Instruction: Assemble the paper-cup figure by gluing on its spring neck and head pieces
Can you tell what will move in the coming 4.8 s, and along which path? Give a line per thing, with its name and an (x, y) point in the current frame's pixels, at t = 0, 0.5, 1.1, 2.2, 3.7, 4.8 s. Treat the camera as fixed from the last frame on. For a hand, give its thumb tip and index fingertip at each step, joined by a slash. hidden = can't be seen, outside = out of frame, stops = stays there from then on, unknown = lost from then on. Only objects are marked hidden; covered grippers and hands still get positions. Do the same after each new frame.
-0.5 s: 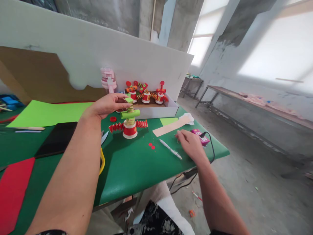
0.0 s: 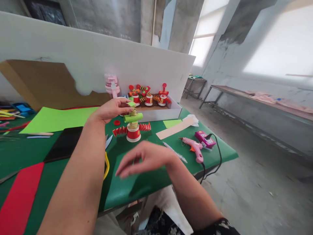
right hand: (120, 175)/(118, 176) (131, 118)/(135, 110) (133, 114)/(135, 110) (134, 113)/(137, 110) (134, 113)/(137, 110) (143, 108)/(140, 108)

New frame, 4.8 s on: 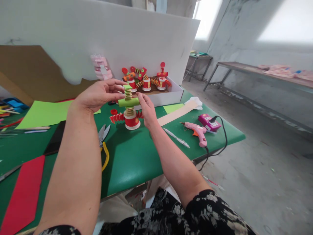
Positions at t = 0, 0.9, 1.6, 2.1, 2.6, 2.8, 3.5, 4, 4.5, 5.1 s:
left hand: (127, 96)/(129, 85) (129, 86)/(128, 75) (124, 93)/(123, 92) (121, 93)/(118, 92) (126, 95)/(123, 94) (126, 96)/(123, 95) (128, 97)/(125, 95) (131, 99)/(127, 98) (131, 100)/(129, 99) (129, 102)/(133, 100)
right hand: (138, 92)/(135, 93) (127, 101)/(130, 94) (126, 104)/(129, 96) (132, 98)/(137, 96) unknown

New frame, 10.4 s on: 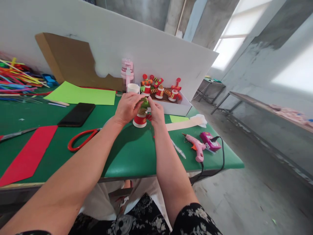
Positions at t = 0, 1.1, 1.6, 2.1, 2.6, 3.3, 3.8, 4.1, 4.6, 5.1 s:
left hand: (143, 101)/(146, 97) (142, 101)/(144, 91) (138, 98)/(141, 89) (125, 97)/(131, 94) (131, 113)/(139, 112) (129, 118)/(137, 117) (131, 120)/(140, 121) (124, 119)/(135, 116) (112, 124)/(114, 123) (129, 110)/(131, 103)
right hand: (148, 95)/(144, 102) (155, 95)/(149, 103) (157, 96)/(151, 102) (157, 111)/(151, 116) (141, 126)/(140, 125) (148, 122)/(147, 122) (153, 114)/(147, 122) (139, 119)/(148, 114) (148, 124)/(148, 114) (139, 117)/(143, 109)

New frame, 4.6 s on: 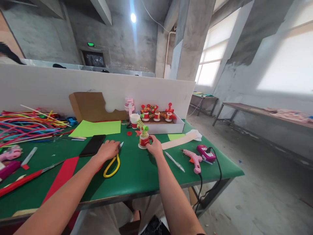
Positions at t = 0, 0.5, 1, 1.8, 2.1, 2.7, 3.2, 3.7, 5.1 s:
left hand: (118, 149)/(120, 148) (131, 136)/(132, 129) (141, 128)/(139, 125) (138, 127)/(137, 124) (138, 127)/(137, 125) (138, 127)/(136, 124) (126, 122)/(127, 123) (135, 128)/(135, 128) (135, 129)/(135, 128)
right hand: (148, 145)/(147, 136) (139, 140)/(142, 133) (148, 128)/(147, 122) (147, 128)/(147, 124) (148, 128)/(149, 123) (149, 127)/(150, 124) (164, 125)/(157, 127) (152, 127)/(151, 128) (149, 128)/(148, 128)

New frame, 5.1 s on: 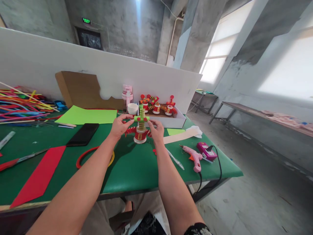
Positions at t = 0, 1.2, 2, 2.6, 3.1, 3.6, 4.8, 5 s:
left hand: (134, 120)/(133, 119) (134, 119)/(134, 119) (134, 118)/(134, 119) (134, 119)/(134, 119) (134, 118)/(133, 118) (125, 113)/(126, 114) (129, 114)/(130, 118) (128, 114)/(130, 118)
right hand: (149, 120)/(148, 120) (149, 120)/(148, 122) (149, 121)/(148, 122) (148, 121)/(148, 122) (150, 120)/(150, 120) (163, 119)/(155, 121) (151, 120)/(150, 119) (150, 120)/(149, 119)

